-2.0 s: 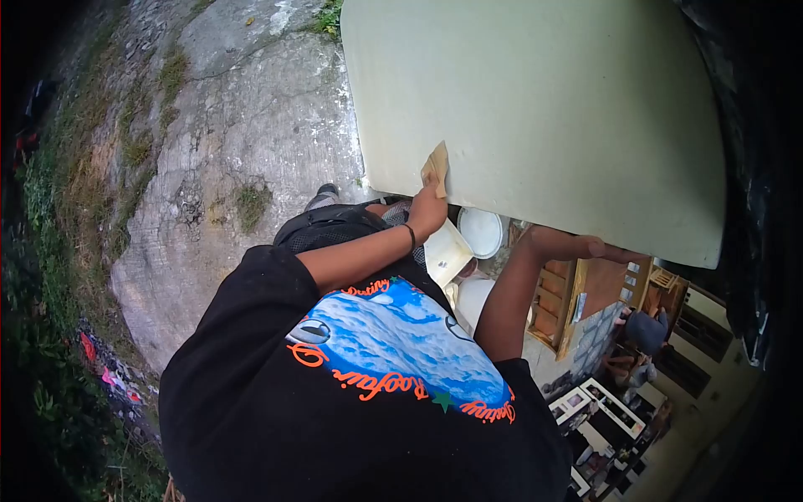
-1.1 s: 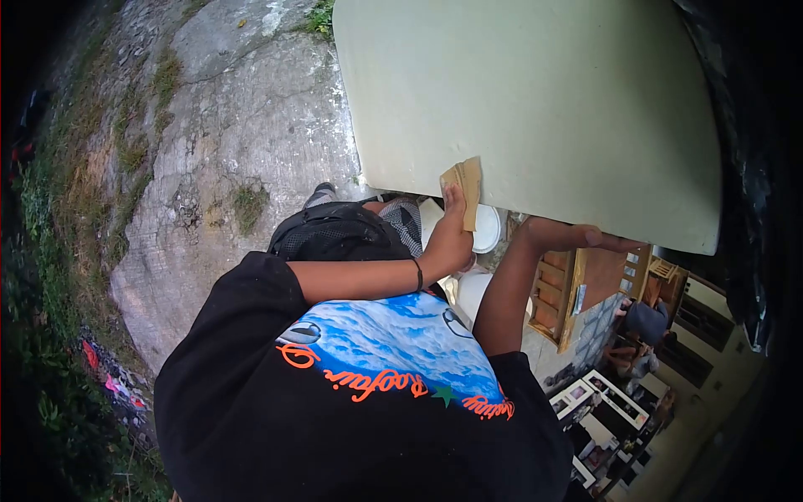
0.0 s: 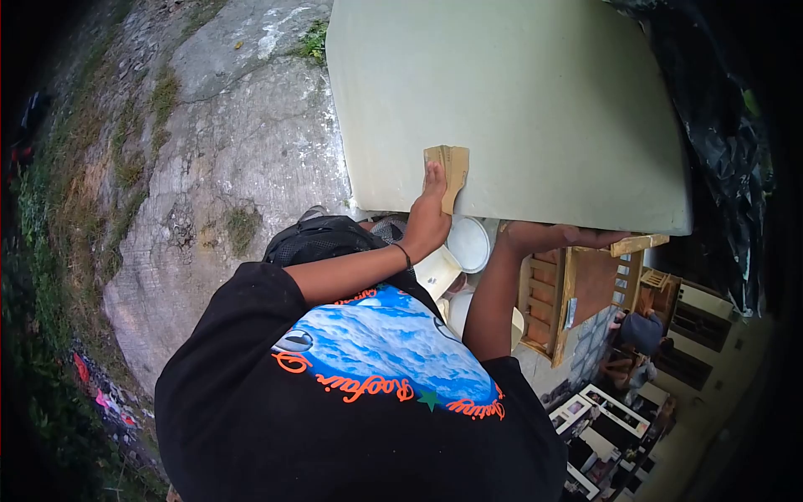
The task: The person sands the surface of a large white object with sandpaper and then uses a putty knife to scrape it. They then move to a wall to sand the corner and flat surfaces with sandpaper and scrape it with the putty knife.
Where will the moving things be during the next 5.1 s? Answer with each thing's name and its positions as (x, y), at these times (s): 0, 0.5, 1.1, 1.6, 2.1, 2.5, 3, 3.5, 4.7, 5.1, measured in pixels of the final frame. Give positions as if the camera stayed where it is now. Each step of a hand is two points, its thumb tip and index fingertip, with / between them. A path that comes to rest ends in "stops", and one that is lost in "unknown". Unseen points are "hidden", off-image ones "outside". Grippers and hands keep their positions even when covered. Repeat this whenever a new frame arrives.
folded sandpaper sheet, gray with tan backing: (449, 174) (528, 186) (578, 202) (628, 204) (403, 170) (426, 181) (449, 185) (425, 155) (470, 263) (470, 250)
left hand: (438, 210)/(440, 161) (520, 216)/(531, 159) (564, 230)/(594, 186) (607, 227)/(647, 182) (409, 194)/(405, 182) (426, 208)/(417, 178) (443, 216)/(450, 167) (417, 182)/(426, 156) (451, 246)/(444, 195) (420, 222)/(426, 189)
right hand: (581, 233)/(629, 232) (586, 225)/(617, 227) (580, 209)/(613, 227) (580, 211)/(614, 229) (569, 194)/(618, 231) (557, 190)/(615, 232) (577, 208)/(616, 233) (581, 206)/(619, 228) (482, 271)/(478, 265) (486, 254)/(481, 251)

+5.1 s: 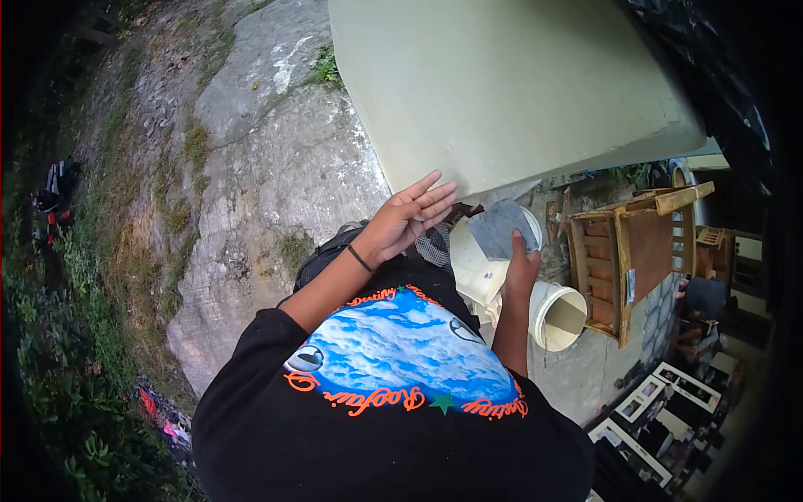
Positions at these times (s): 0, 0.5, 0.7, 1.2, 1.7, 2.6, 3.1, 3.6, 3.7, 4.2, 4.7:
folded sandpaper sheet, gray with tan backing: (502, 230) (451, 227) (445, 216) (499, 134) (496, 138) (476, 119) (467, 73) (521, 98) (497, 85) hidden hidden
left hand: (437, 208)/(440, 175) (408, 188)/(417, 189) (431, 223)/(437, 223) (500, 186)/(506, 137) (514, 158)/(489, 102) (487, 124)/(481, 107) (491, 79)/(475, 62) (541, 122)/(520, 65) (514, 88)/(507, 76) (479, 29)/(480, 41) (480, 27)/(468, 22)
right hand: (518, 230)/(515, 229) (476, 213)/(470, 213) (458, 202)/(453, 206) (639, 167)/(638, 142) (636, 168)/(630, 144) (633, 167)/(628, 143) (634, 167)/(622, 142) (636, 167)/(625, 142) (640, 164)/(628, 139) (629, 161)/(625, 144) (634, 164)/(625, 141)

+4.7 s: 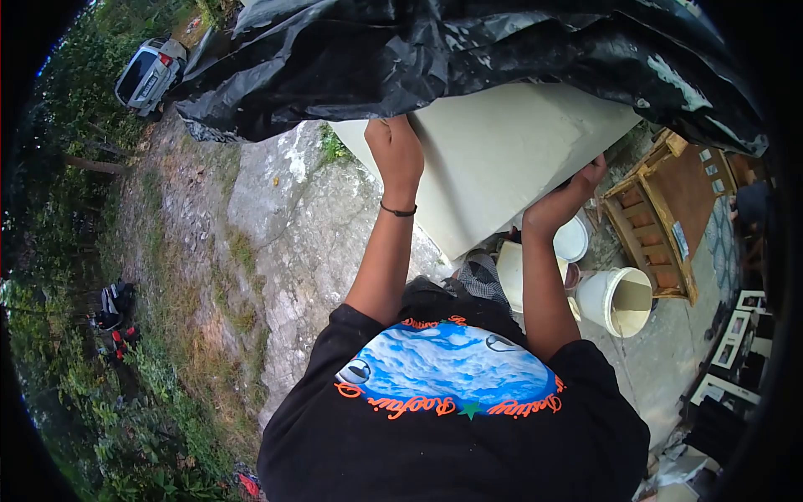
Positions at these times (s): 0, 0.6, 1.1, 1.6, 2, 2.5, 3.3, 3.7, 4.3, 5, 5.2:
folded sandpaper sheet, gray with tan backing: hidden (443, 162) (402, 161) (351, 103) (360, 115) (371, 126) (390, 141) (419, 164) (381, 125) (399, 124) (394, 115)
left hand: (408, 106)/(402, 97) (453, 169)/(435, 140) (414, 155)/(418, 155) (357, 106)/(353, 104) (366, 114)/(355, 107) (374, 128)/(366, 122) (399, 145)/(383, 132) (447, 171)/(424, 139) (404, 132)/(392, 120) (420, 134)/(408, 111) (413, 123)/(401, 106)
right hand: (595, 164)/(585, 138) (593, 164)/(586, 139) (561, 169)/(587, 161) (567, 167)/(589, 156) (569, 161)/(589, 151) (565, 155)/(582, 146) (552, 151)/(581, 146) (554, 148)/(567, 143) (557, 152)/(577, 148) stops

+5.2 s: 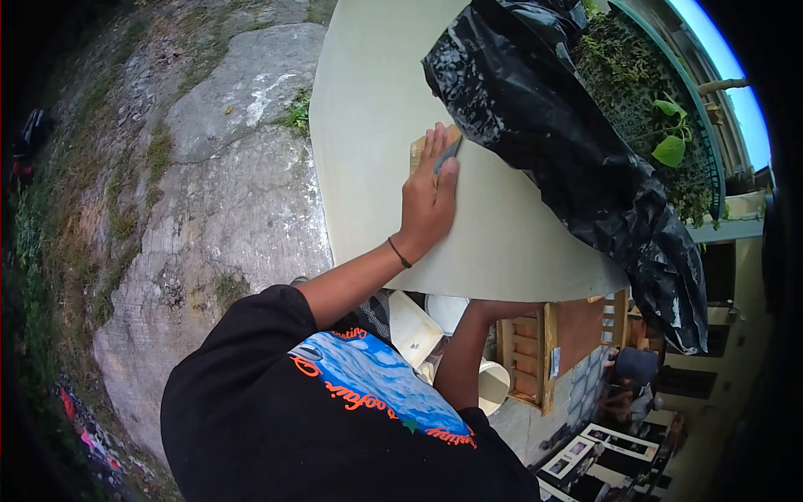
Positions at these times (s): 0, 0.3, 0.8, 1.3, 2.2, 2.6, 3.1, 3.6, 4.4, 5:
folded sandpaper sheet, gray with tan backing: (442, 151) (435, 127) (438, 112) (471, 179) (493, 248) (469, 251) (354, 153) (406, 189) (418, 183) (385, 125)
left hand: (455, 171)/(449, 147) (452, 152)/(446, 131) (449, 134)/(442, 117) (492, 209)/(496, 169) (502, 288)/(521, 251) (476, 282)/(488, 241) (361, 162)/(367, 187) (408, 197)/(405, 190) (428, 190)/(420, 178) (399, 133)/(401, 154)
right hand: (521, 260)/(540, 268) (520, 259)/(540, 271) (522, 263)/(544, 275) (527, 259)/(547, 268) (558, 288)/(556, 261) (557, 291)/(555, 268) (547, 281)/(552, 264) (523, 259)/(544, 270) (517, 258)/(543, 270) (514, 258)/(537, 269)

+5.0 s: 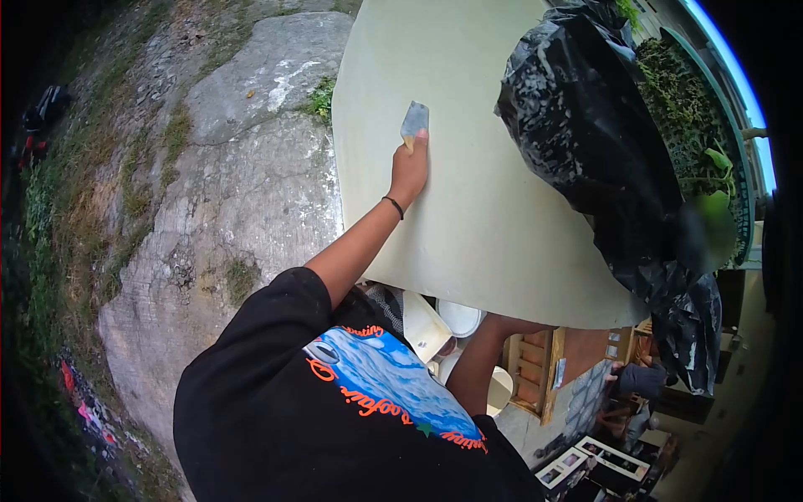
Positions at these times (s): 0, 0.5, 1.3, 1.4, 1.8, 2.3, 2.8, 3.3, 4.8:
folded sandpaper sheet, gray with tan backing: (415, 123) (411, 166) (403, 186) (410, 190) (402, 195) (425, 209) (423, 206) (431, 151) (396, 194)
left hand: (429, 134)/(429, 154) (423, 180)/(427, 199) (422, 201)/(416, 206) (427, 206)/(419, 215) (418, 217)/(414, 216) (441, 234)/(437, 212) (434, 214)/(431, 224) (446, 167)/(442, 198) (406, 205)/(402, 224)

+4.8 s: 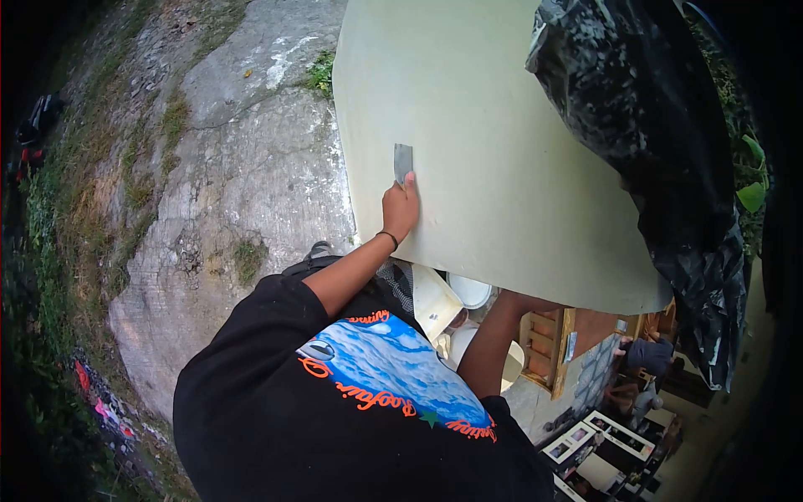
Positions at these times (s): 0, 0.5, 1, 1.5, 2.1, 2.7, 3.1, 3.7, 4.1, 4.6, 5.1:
folded sandpaper sheet, gray with tan backing: (404, 164) (419, 165) (411, 134) (397, 131) (410, 111) (466, 58) (484, 11) (513, 126) (451, 104) (412, 177) (428, 189)
left hand: (415, 176)/(411, 195) (435, 178)/(439, 200) (427, 144)/(434, 174) (410, 137)/(418, 158) (419, 125)/(428, 146) (491, 90)/(480, 79) (495, 57)/(487, 35) (542, 142)/(543, 128) (464, 118)/(463, 147) (425, 187)/(426, 199) (449, 206)/(445, 210)
right hand: (541, 244)/(569, 258) (543, 244)/(568, 258) (546, 245)/(571, 260) (551, 254)/(565, 255) (560, 246)/(578, 258) (548, 245)/(577, 263) (554, 241)/(581, 260) (595, 299)/(599, 266) (593, 300)/(596, 266) (596, 306)/(606, 273) (595, 305)/(606, 272)

